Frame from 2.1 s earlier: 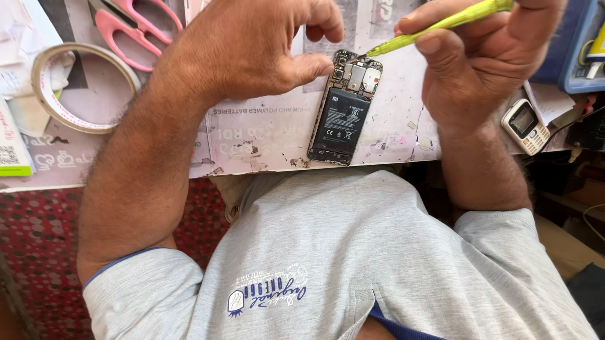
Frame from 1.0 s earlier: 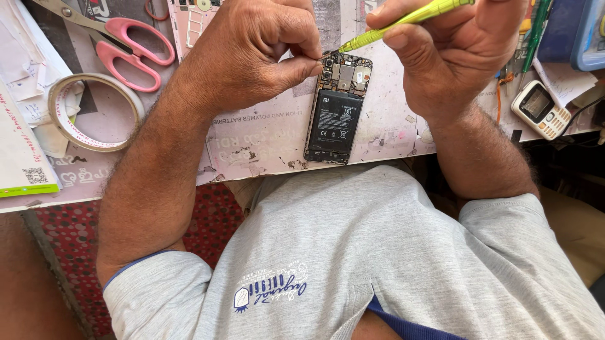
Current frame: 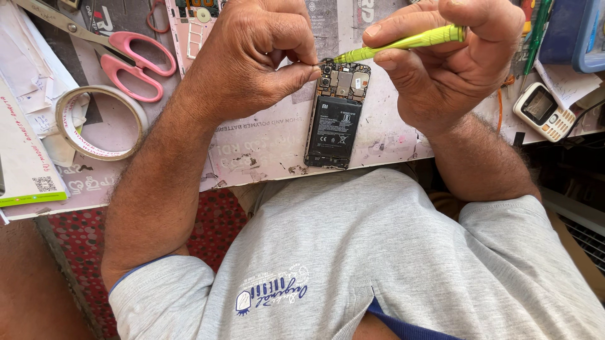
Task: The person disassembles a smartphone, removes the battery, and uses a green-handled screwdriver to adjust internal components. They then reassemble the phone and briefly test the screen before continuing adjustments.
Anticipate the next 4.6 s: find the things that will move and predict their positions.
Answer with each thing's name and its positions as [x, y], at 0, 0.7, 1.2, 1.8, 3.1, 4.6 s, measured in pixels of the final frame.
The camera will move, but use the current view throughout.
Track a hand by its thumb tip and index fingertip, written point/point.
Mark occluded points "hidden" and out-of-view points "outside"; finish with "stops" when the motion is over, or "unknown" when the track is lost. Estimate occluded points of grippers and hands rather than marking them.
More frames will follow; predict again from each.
green-handled screwdriver: [402, 43] [397, 46] [408, 55] [372, 61] [360, 62] [333, 64]
left hand: [320, 73]/[300, 75] [316, 72]/[300, 72] [294, 87]/[302, 60] [289, 135]/[318, 89] [292, 138]/[319, 87] [287, 138]/[320, 86]
right hand: [392, 57]/[453, 1] [385, 57]/[447, 6] [398, 71]/[447, 20] [357, 79]/[384, 26] [351, 81]/[370, 29] [347, 82]/[345, 60]

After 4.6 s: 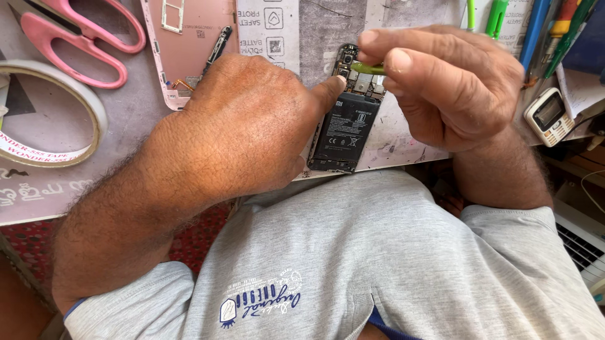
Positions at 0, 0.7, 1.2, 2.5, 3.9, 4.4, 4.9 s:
green-handled screwdriver: [371, 68] [380, 75] [398, 77] [422, 76] [454, 112] hidden hidden
opened smartphone with exposed battery: [348, 111] [345, 110] [349, 109] [348, 108] [338, 97] stops
wooden drawer: hidden hidden hidden hidden hidden [173, 199] [166, 248]
left hand: [290, 140]/[334, 79] [285, 151]/[333, 80] [288, 157]/[334, 76] [290, 159]/[335, 74] [197, 183]/[189, 178] [141, 169]/[155, 160] [158, 211]/[182, 196]
right hand: [382, 91]/[392, 69] [386, 77]/[384, 61] [373, 77]/[384, 58] [372, 74]/[383, 46] [458, 82]/[452, 83] [429, 71]/[442, 58] [357, 177]/[361, 170]

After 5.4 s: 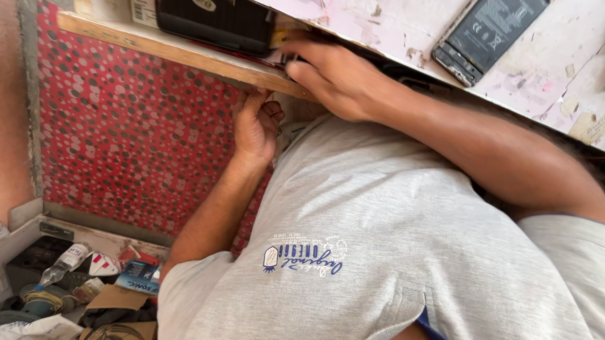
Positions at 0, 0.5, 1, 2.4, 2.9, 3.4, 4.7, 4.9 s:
black smartphone in a case: [216, 23] [223, 21] hidden [334, 11] outside outside outside outside
wooden drawer: [255, 74] [247, 65] stops
left hand: [259, 88]/[259, 83] [223, 91]/[208, 83] [190, 74]/[175, 72] [341, 2]/outside outside [310, 8]/outside outside outside
right hand: [294, 68]/[285, 44] [257, 39]/outside [261, 53]/[255, 32] [318, 120]/[343, 13] [351, 115]/outside [353, 112]/outside [376, 97]/outside [370, 97]/outside

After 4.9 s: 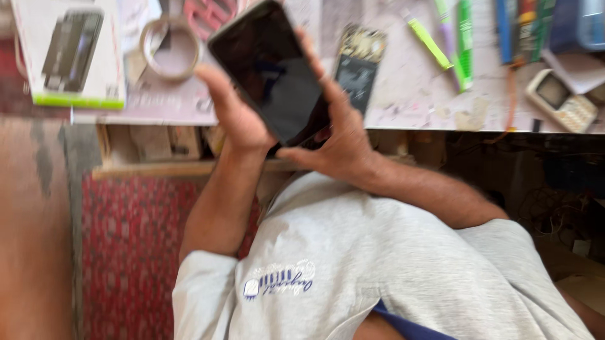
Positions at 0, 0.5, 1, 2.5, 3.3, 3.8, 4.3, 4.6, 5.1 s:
black smartphone in a case: [270, 74] [267, 88] [267, 89] [195, 130] [208, 129] hidden hidden hidden hidden
wooden drawer: [210, 167] [210, 167] [210, 167] [210, 167] [205, 155] [251, 132] [212, 136] stops
left hand: [197, 80]/[278, 37] [199, 97]/[283, 52] [199, 103]/[284, 56] [276, 179]/[230, 160] [285, 161]/[240, 155] [285, 140]/[232, 127] [302, 148]/[265, 129] [263, 116]/[260, 124] [303, 88]/[293, 99]
right hand: [283, 154]/[320, 69] [280, 159]/[312, 81] [280, 164]/[313, 83] [224, 153]/[203, 115] [245, 192]/[219, 141] [369, 162]/[389, 125] [388, 107]/[411, 84] [350, 107]/[364, 89] [377, 108]/[391, 101]

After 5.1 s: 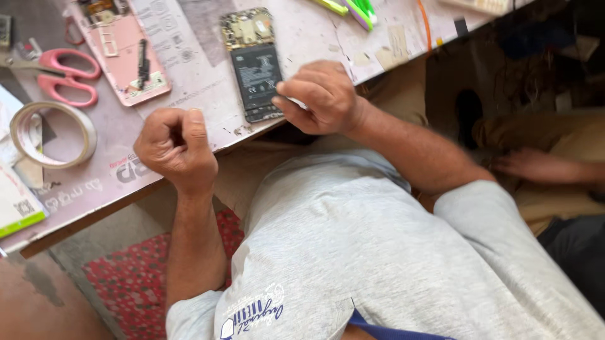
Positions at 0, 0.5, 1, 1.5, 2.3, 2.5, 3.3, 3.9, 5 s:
green-handled screwdriver: [331, 6] [307, 10] [288, 14] outside [295, 21] [295, 20] [315, 15] [296, 9] [248, 4]
small black phone bracket: [143, 63] [143, 63] [143, 63] [143, 63] [143, 63] [49, 41] [52, 39] [199, 23] hidden
left hand: [192, 113]/[190, 128] [159, 120]/[159, 133] [160, 130]/[156, 144] [124, 94]/[93, 82] [135, 60]/[117, 61] [137, 55]/[119, 61] [116, 56]/[113, 56] [218, 36]/[220, 29] [226, 22]/[208, 24]
right hand: [279, 98]/[286, 88] [298, 25]/[289, 6] [316, 24]/[302, 3] [313, 16]/outside [288, 26]/[286, 4] [286, 28]/[284, 6] [290, 22]/[285, 7] [286, 33]/[289, 3] [258, 6]/[253, 2]

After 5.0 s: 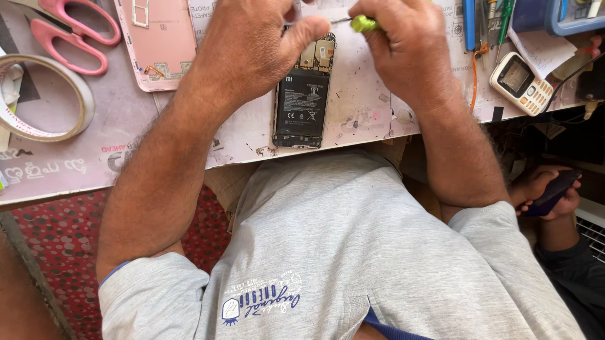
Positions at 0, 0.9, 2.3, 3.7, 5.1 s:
green-handled screwdriver: [359, 23] [378, 56] [415, 90] [424, 111] [389, 89]
opened smartphone with exposed battery: [303, 90] [322, 96] [340, 86] [355, 102] [324, 139]
left hand: [321, 27]/[297, 18] [342, 122]/[302, 44] [343, 91]/[335, 65] [379, 103]/[376, 88] [319, 136]/[309, 97]
right hand: [360, 20]/[360, 17] [375, 48]/[377, 36] [362, 104]/[372, 88] [363, 110]/[376, 86] [354, 107]/[339, 106]

